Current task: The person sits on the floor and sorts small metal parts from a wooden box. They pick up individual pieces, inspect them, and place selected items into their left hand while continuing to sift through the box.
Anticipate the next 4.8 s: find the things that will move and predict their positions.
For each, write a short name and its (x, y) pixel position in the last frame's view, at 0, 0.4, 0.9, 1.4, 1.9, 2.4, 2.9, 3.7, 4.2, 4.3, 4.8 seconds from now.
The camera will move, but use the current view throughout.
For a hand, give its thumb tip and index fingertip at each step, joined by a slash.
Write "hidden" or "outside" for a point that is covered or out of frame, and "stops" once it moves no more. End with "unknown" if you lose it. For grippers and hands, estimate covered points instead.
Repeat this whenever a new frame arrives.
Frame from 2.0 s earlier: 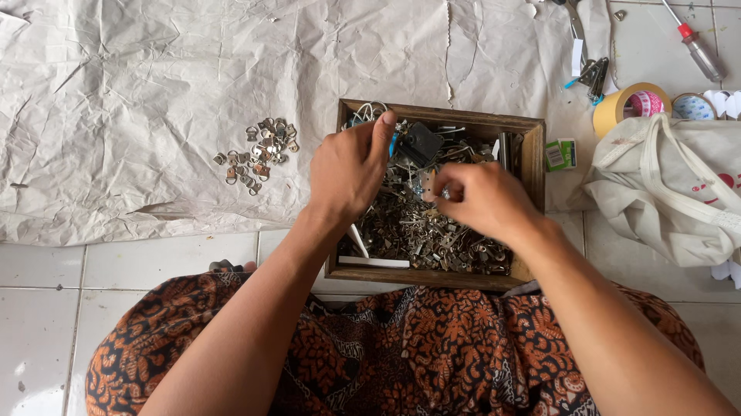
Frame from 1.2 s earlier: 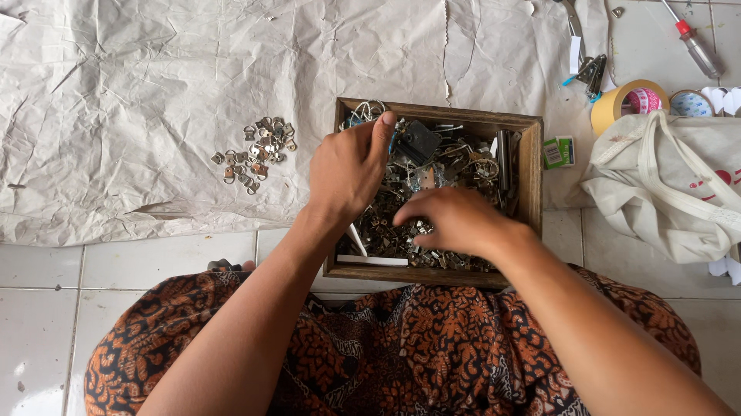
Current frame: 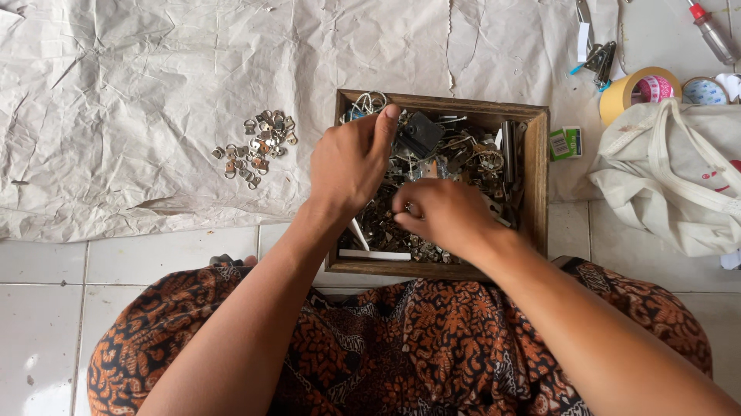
small metal ring hanger: hidden hidden hidden (422, 184) (381, 160) stops
left hand: (391, 106)/(381, 162) (391, 104)/(383, 159) (387, 103)/(379, 161) (419, 176)/(406, 183) (398, 156)/(391, 164) (397, 155)/(389, 163) (397, 156)/(391, 164) (398, 157)/(391, 166) (395, 155)/(389, 163) stops
right hand: (401, 218)/(404, 216) (419, 220)/(419, 228) (410, 210)/(408, 218) (431, 182)/(428, 188) (417, 228)/(414, 220) (458, 217)/(452, 195) (427, 196)/(426, 190) (428, 179)/(428, 161) (414, 215)/(407, 209) (408, 212)/(402, 198) (398, 211)/(394, 216)

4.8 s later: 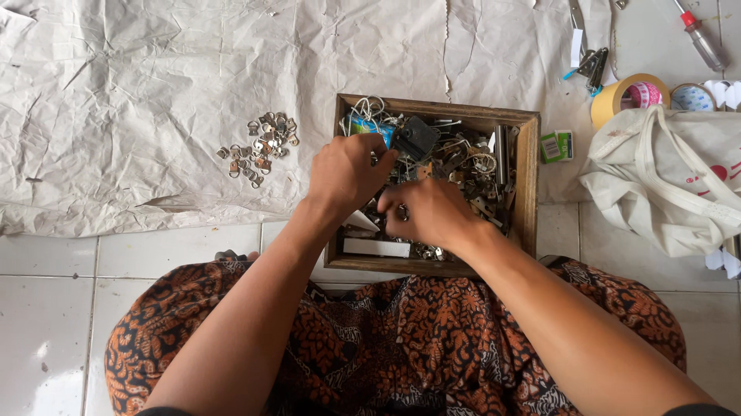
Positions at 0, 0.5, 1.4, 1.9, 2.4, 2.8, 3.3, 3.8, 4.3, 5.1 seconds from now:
long white paper strip: (376, 247) (416, 212) hidden hidden hidden (477, 236) stops
dark metal rod: hidden hidden (360, 223) (360, 223) (383, 234) hidden hidden hidden (424, 251) (424, 251)
small metal clip: hidden hidden hidden hidden hidden hidden hidden hidden (415, 184) (417, 165)
left hand: (393, 153)/(382, 163) (382, 146)/(373, 154) (351, 136)/(334, 151) (350, 134)/(335, 151) (351, 134)/(335, 150) (352, 135)/(335, 151) (350, 135)/(335, 151) (348, 134)/(331, 150) (417, 178)/(414, 175) (409, 166)/(409, 167)
right hand: (394, 209)/(390, 214) (434, 222)/(443, 217) (419, 226)/(417, 217) (395, 202)/(389, 194) (412, 221)/(400, 208) (376, 230)/(379, 228) (384, 226)/(407, 232) (378, 228)/(386, 230) (421, 180)/(425, 182) (424, 164)/(419, 158)

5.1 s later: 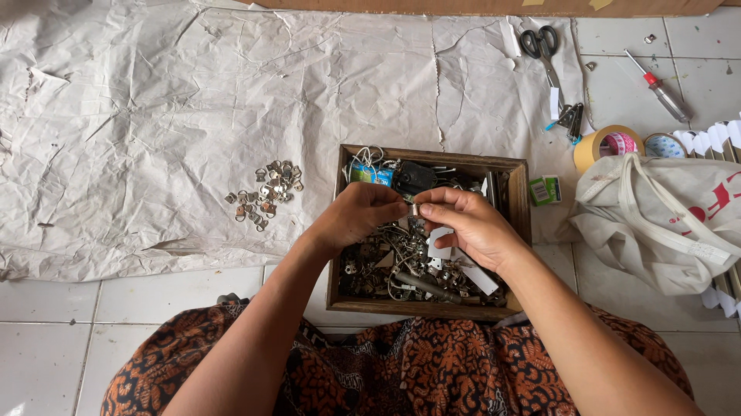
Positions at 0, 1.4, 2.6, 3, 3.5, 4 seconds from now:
left hand: (407, 210)/(408, 211) (384, 163)/(388, 175) (353, 180)/(340, 188) stops
right hand: (421, 208)/(417, 203) (422, 184)/(417, 174) (379, 265)/(371, 257) (401, 245)/(408, 245) (376, 289)/(367, 278) (434, 254)/(422, 241)

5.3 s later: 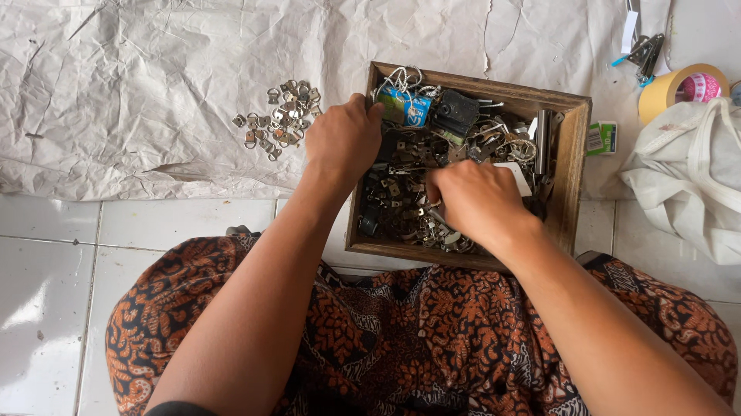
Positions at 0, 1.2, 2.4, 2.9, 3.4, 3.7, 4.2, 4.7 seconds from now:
small clear plastic bag: hidden hidden (475, 169) (475, 169) (467, 180) (388, 226) hidden hidden
left hand: (379, 106)/(362, 117) (379, 107)/(363, 117) (401, 194)/(399, 190) (428, 182)/(431, 178) (454, 172)/(456, 174) (407, 188)/(399, 195) (403, 202)/(404, 199) (415, 228)/(445, 203)
right hand: (459, 201)/(445, 198) (454, 221)/(449, 212) (484, 197)/(461, 184) (487, 208)/(470, 199) (482, 163)/(477, 152) (474, 198)/(468, 192) (486, 181)/(465, 173) (497, 204)/(468, 197)

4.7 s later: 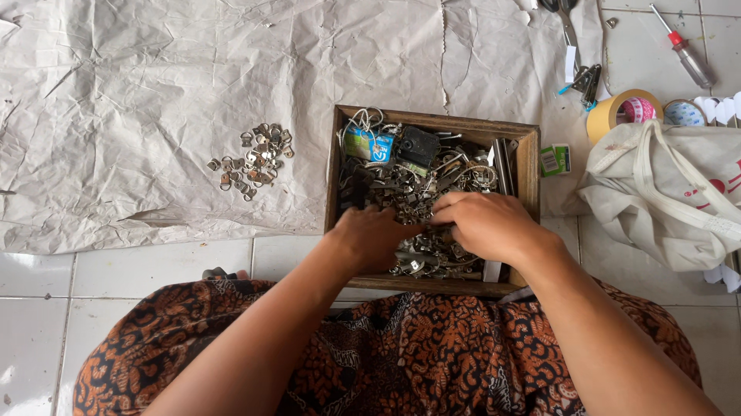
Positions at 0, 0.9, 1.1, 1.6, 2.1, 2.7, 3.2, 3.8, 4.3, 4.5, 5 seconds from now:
left hand: (391, 256)/(419, 230) (374, 244)/(389, 248) (396, 231)/(411, 210) (377, 231)/(373, 226) (372, 229)/(375, 238) (391, 146)/(395, 150) (380, 135)/(391, 146) (380, 135)/(392, 146) (377, 133)/(390, 143) (377, 132)/(389, 142) (391, 145)/(419, 152)
right hand: (463, 229)/(437, 223) (458, 241)/(433, 240) (462, 226)/(451, 225) (466, 216)/(459, 216) (443, 221)/(433, 220) (445, 213)/(439, 218) (409, 211)/(407, 214) (411, 213)/(418, 206) (410, 212)/(403, 213) (406, 214)/(400, 219) (420, 150)/(412, 151)

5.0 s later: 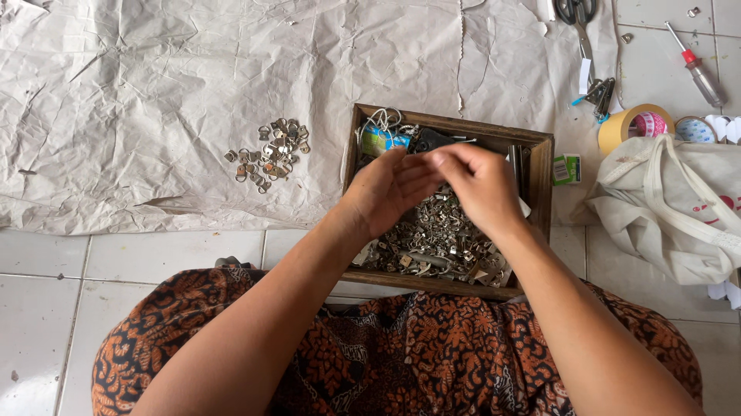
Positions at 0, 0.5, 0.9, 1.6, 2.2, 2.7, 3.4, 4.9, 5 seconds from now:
left hand: (405, 147)/(432, 156) (372, 125)/(410, 129) (369, 123)/(410, 130) (356, 116)/(432, 123) (408, 138)/(421, 109) (342, 113)/(384, 81) (353, 114)/(391, 91) (346, 111)/(385, 88) (348, 112)/(386, 89)
right hand: (436, 153)/(427, 154) (424, 210)/(422, 212) (430, 211)/(423, 212) (446, 172)/(450, 170) (495, 129)/(481, 126) (415, 208)/(410, 213) (410, 212)/(408, 208) (435, 215)/(430, 216) (424, 211)/(419, 210)

